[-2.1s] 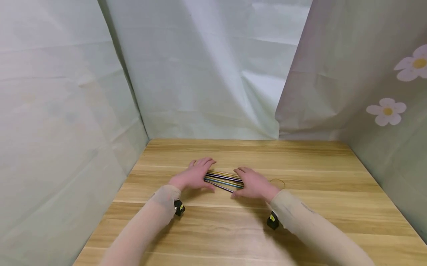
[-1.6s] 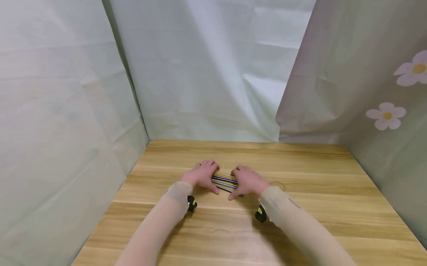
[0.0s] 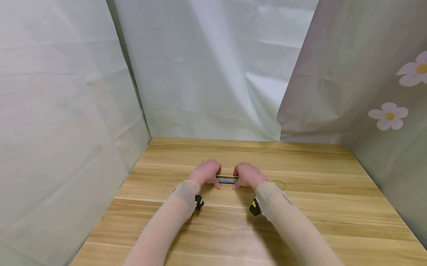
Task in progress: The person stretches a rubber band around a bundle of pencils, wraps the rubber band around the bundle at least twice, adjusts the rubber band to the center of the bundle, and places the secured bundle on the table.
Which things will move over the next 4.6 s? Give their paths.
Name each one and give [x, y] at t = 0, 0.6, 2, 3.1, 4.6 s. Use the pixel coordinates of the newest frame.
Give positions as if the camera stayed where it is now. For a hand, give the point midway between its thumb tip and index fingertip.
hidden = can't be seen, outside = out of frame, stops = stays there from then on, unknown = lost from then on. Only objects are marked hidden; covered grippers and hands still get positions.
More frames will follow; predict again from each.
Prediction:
bundle of colored pencils: [226, 180] [227, 179] [230, 168] stops
left hand: [211, 183] [211, 184] [218, 169] [215, 165] [220, 167]
right hand: [227, 183] [228, 185] [234, 170] [245, 168] [247, 169]

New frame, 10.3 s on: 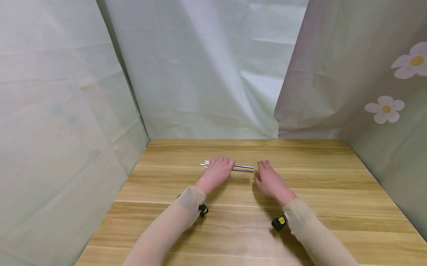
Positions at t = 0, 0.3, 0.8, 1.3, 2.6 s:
right hand: [250, 170] [255, 169] [262, 169] [271, 172] [280, 186]

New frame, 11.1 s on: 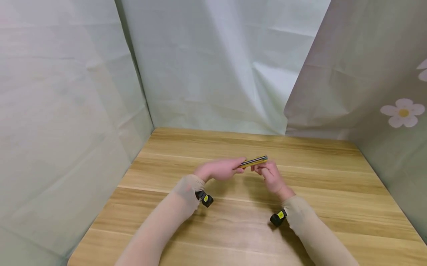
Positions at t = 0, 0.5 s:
bundle of colored pencils: [242, 165] [235, 156]
thin rubber band: [253, 166] [241, 161]
left hand: [237, 170] [230, 161]
right hand: [252, 171] [231, 178]

